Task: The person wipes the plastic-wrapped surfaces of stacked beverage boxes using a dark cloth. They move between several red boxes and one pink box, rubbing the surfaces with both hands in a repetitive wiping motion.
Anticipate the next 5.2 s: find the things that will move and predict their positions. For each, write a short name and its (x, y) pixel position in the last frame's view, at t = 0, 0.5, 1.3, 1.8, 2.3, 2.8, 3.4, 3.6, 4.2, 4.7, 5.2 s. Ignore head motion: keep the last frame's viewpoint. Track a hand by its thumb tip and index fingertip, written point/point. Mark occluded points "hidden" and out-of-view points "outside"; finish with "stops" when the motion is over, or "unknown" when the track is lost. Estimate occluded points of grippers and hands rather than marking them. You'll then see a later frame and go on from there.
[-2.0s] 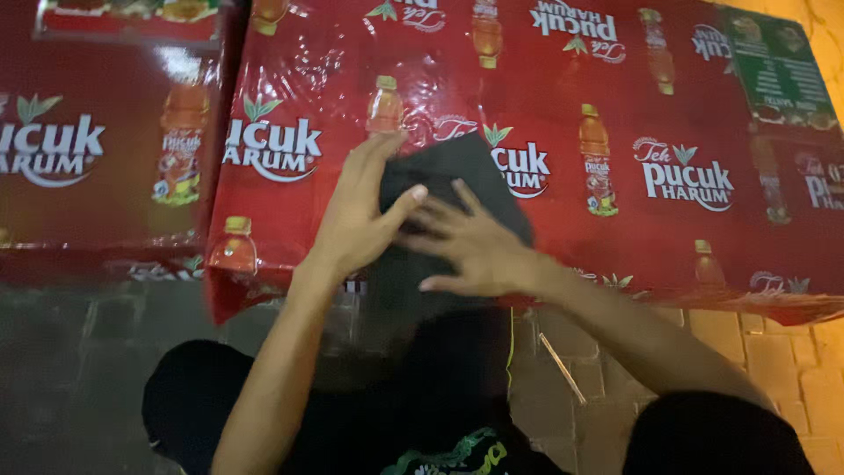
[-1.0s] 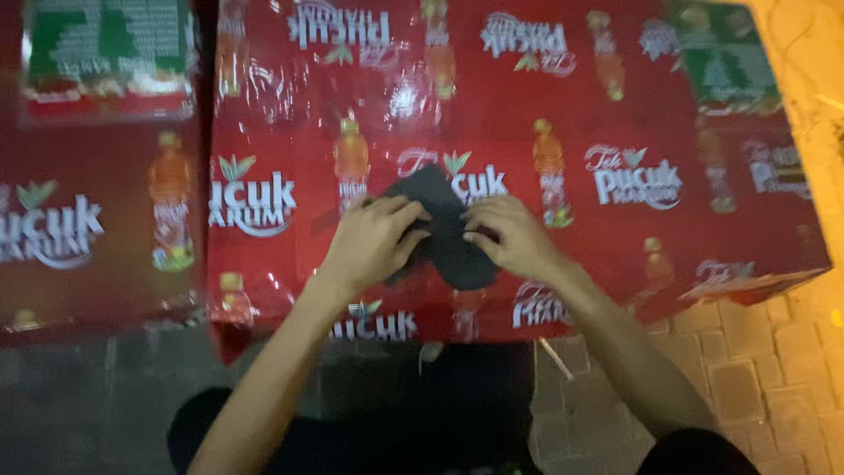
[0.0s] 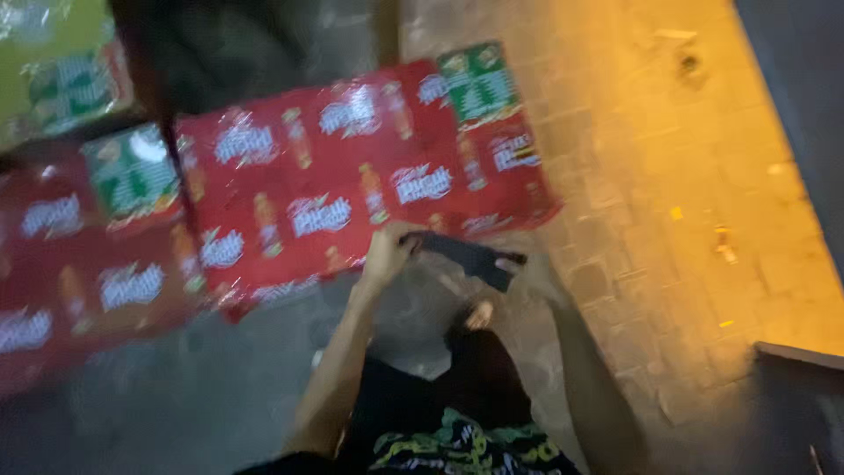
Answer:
dark wiping cloth: (462, 256) (609, 218) (724, 21) outside outside outside outside outside outside outside outside
left hand: (414, 242)/(422, 228) (556, 193)/(557, 186) (686, 18)/outside outside outside outside outside outside outside outside outside
right hand: (500, 261)/(496, 246) (661, 224)/(664, 219) (785, 13)/(784, 10) outside outside outside outside outside outside outside outside

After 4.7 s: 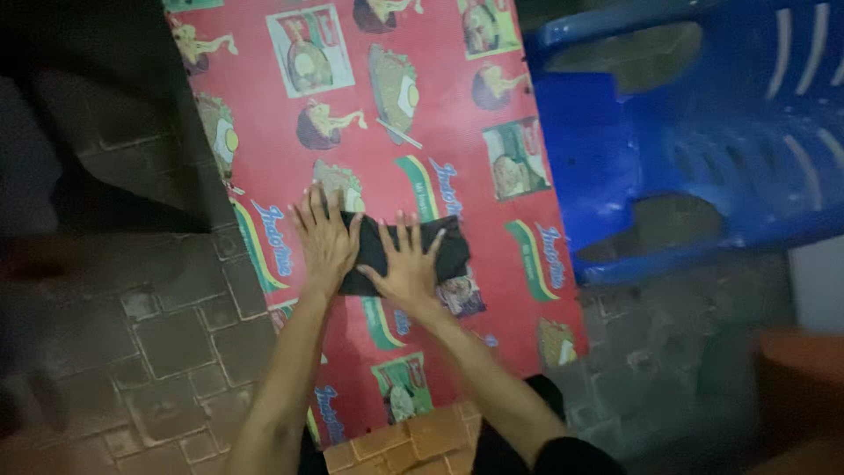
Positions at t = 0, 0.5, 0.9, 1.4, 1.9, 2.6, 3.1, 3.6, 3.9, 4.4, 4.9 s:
dark wiping cloth: (396, 253) (378, 154) (487, 170) (371, 291) (301, 280) (321, 322) (305, 317) (300, 274) (470, 223) (467, 313) (415, 371)
left hand: (366, 213)/(336, 184) (337, 174)/(298, 143) (352, 203)/(320, 172) (295, 228)/(261, 206) (243, 236)/(200, 216) (241, 269)/(207, 244) (262, 289)/(222, 265) (298, 304)/(253, 290) (329, 323)/(286, 304) (342, 367)/(307, 339) (361, 358)/(327, 329)
right hand: (364, 269)/(385, 221) (348, 177)/(357, 133) (479, 173)/(513, 150) (372, 312)/(356, 271) (302, 318)/(273, 295) (330, 345)/(287, 342) (322, 346)/(280, 339) (313, 316)/(280, 286) (444, 232)/(463, 192) (457, 326)/(465, 290) (411, 385)/(410, 358)

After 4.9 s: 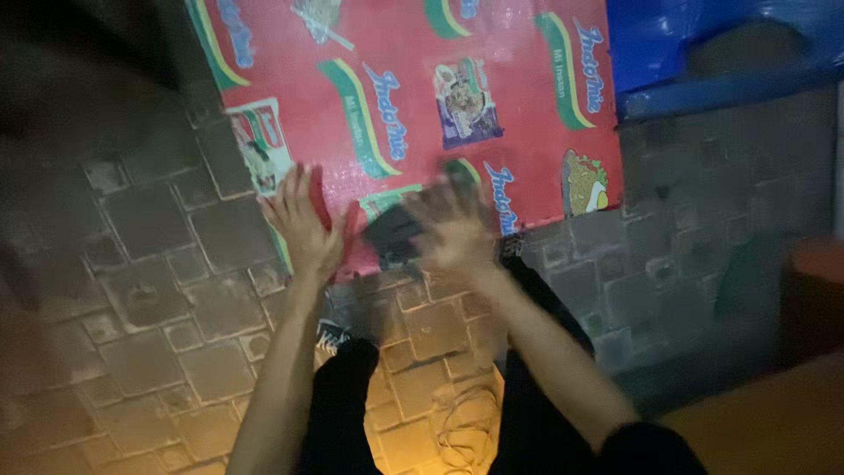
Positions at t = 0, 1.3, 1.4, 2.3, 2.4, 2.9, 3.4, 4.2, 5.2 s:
dark wiping cloth: (419, 222) (356, 176) (350, 88) (331, 83) (334, 64) outside outside outside outside
left hand: (355, 205)/(311, 167) (292, 226)/(260, 180) (287, 240)/(257, 195) (187, 161)/(169, 116) (184, 133)/(169, 91) outside outside outside outside
right hand: (415, 242)/(414, 201) (360, 208)/(331, 185) (338, 104)/(323, 60) (298, 128)/(320, 76) (289, 85)/(322, 34) outside outside (170, 4)/outside outside

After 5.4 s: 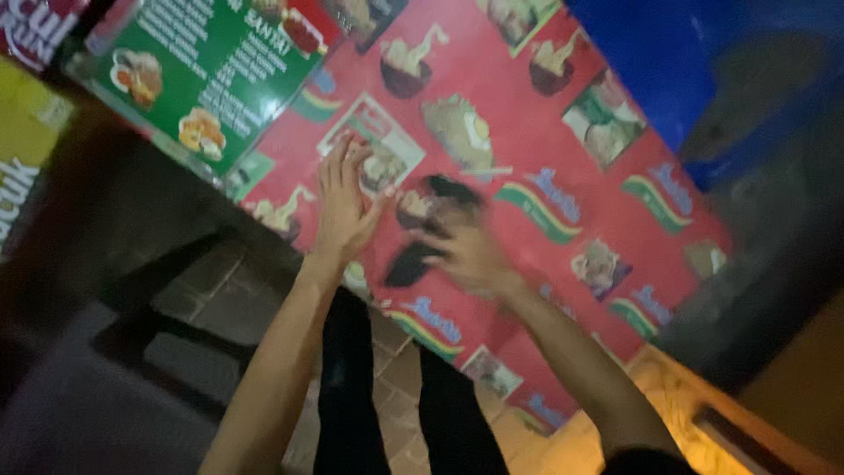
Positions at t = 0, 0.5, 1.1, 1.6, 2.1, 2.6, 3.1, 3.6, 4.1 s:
dark wiping cloth: (439, 231) (453, 137) (447, 108) (508, 87) (502, 69) outside outside outside outside
left hand: (391, 193)/(367, 151) (430, 138)/(411, 90) (412, 108)/(385, 60) (401, 87)/(371, 35) (324, 34)/outside (287, 3)/outside (295, 16)/outside (306, 37)/outside (308, 33)/outside
right hand: (428, 265)/(414, 234) (398, 182)/(413, 129) (408, 130)/(428, 77) (462, 75)/(541, 55) (469, 58)/(545, 16) outside outside (280, 23)/outside outside

